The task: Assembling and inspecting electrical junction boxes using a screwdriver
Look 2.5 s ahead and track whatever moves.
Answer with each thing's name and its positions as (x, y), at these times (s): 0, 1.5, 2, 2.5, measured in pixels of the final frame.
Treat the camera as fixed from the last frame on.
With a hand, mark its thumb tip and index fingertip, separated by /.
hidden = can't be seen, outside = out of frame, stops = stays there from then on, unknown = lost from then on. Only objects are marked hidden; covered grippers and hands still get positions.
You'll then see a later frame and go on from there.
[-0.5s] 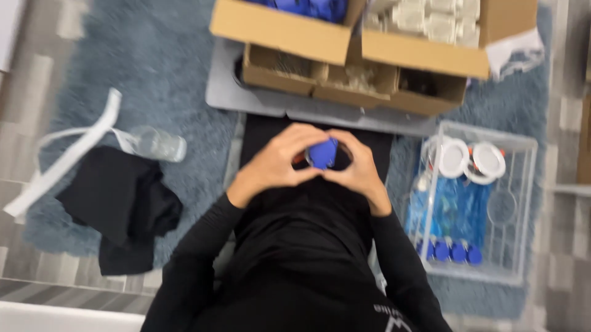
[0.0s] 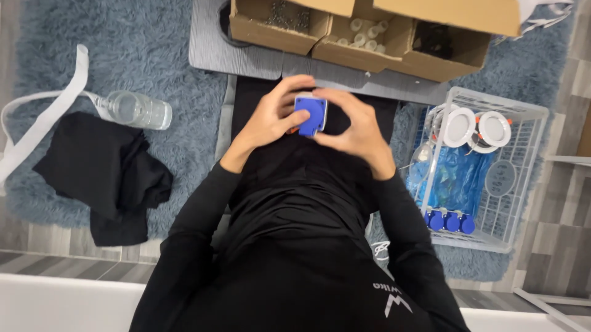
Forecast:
blue and white junction box: (310, 113) (296, 107) (294, 102) (289, 100)
left hand: (309, 115)/(310, 81) (298, 105)/(294, 92) (290, 96)/(295, 89) (289, 96)/(292, 80)
right hand: (312, 133)/(318, 94) (350, 41)/(342, 35) (367, 19)/(363, 7) (319, 114)/(319, 92)

